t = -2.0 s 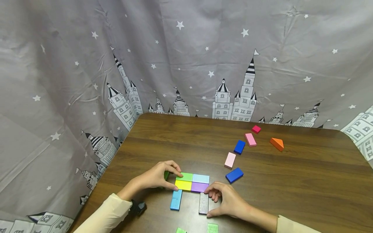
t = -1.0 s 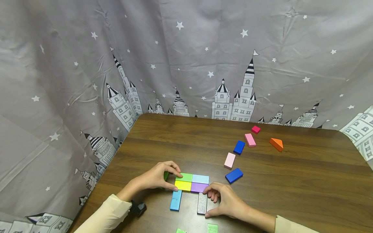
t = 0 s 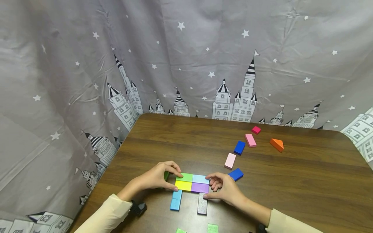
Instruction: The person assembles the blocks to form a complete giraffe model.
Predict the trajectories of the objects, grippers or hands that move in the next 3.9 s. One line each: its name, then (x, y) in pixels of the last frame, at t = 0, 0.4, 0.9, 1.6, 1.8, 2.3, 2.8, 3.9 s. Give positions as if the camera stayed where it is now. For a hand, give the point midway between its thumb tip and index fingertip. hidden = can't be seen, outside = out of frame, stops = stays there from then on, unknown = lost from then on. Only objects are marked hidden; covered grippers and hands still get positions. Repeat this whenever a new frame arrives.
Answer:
green square block: (181, 231) (181, 231) (181, 231) (181, 231) (181, 231) (181, 232) (177, 231) (171, 220)
left hand: (174, 183) (174, 183) (170, 196) (171, 231) outside outside (170, 231) (164, 221)

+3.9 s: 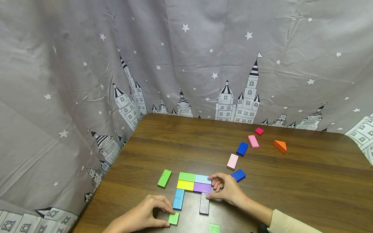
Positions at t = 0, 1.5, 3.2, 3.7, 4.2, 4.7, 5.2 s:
left hand: (166, 219) (167, 216) (170, 203) stops

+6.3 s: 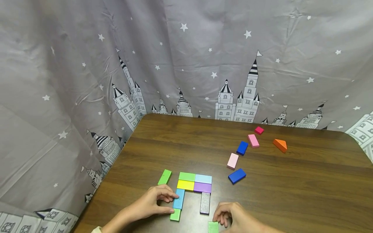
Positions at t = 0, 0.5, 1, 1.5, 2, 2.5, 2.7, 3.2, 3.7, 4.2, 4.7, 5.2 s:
light green square block: (213, 227) (208, 223) (206, 222) (204, 221) stops
right hand: (207, 227) (203, 223) (201, 223) (199, 222) (199, 221) (199, 221) (199, 221) (201, 204) (201, 189) stops

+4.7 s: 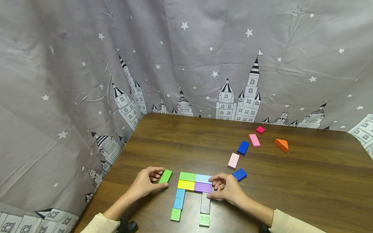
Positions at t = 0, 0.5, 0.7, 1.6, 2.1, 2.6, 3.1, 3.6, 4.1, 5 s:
left hand: (159, 176) (159, 177) (158, 178) (161, 180) (163, 180) (163, 181) (164, 181) (172, 178) (176, 178) (176, 180)

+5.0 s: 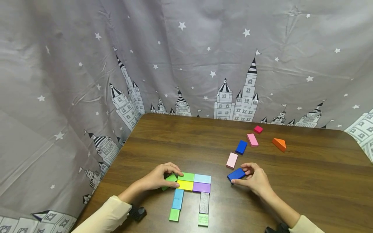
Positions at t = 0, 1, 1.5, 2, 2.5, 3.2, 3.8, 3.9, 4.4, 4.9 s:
dark blue rectangular block: (236, 175) (234, 176) (225, 179) (220, 179) (218, 179) stops
right hand: (230, 173) (226, 175) (217, 179) (213, 179) (211, 179) (209, 178) (209, 178) (209, 178) (211, 174) (222, 161)

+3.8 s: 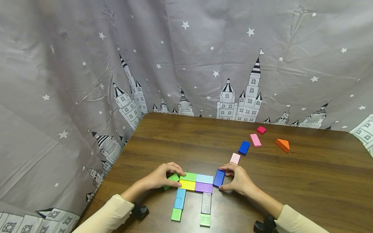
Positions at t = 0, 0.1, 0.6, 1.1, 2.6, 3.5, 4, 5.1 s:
pale pink rectangular block: (235, 159) (235, 159) (235, 159) (235, 159) (235, 161) (232, 162) (228, 163) (225, 163)
right hand: (211, 179) (212, 179) (214, 174) (225, 161) (229, 162) (226, 163) (223, 164) (221, 162)

